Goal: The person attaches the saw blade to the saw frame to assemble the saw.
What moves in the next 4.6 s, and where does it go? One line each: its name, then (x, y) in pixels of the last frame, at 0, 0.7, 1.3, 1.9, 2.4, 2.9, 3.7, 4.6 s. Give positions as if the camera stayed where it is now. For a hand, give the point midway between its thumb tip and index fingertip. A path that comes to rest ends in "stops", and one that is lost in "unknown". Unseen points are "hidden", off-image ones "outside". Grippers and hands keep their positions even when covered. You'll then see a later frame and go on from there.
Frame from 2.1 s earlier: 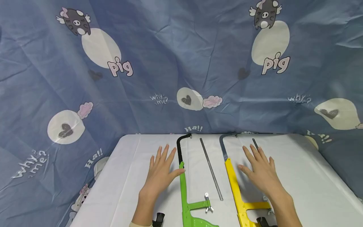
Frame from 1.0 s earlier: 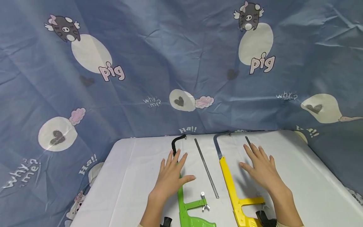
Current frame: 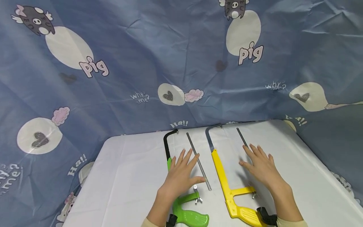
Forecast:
dark metal hacksaw blade: (243, 139) (243, 139) (243, 139) (252, 155) stops
right hand: (237, 153) (244, 163) (249, 170) (249, 176) (250, 177) (255, 175) (262, 182) (260, 182)

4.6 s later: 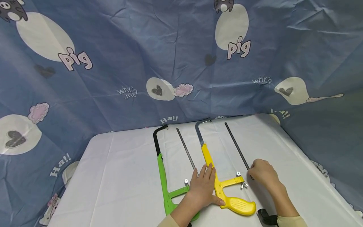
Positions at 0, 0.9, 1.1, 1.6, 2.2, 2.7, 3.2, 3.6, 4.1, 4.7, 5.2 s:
dark metal hacksaw blade: (238, 148) (233, 144) (228, 144) (226, 145) stops
right hand: (248, 174) (240, 161) (236, 159) (234, 161) (232, 164) (232, 166) (232, 166) (231, 167) (232, 167) (234, 170) (239, 182)

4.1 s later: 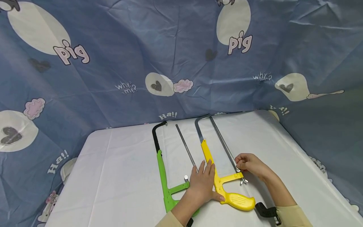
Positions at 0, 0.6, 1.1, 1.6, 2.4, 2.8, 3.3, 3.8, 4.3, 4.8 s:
right hand: (231, 164) (233, 167) (239, 178) (238, 185) (239, 186) (239, 185) (241, 182) (240, 186) (238, 183) (240, 181)

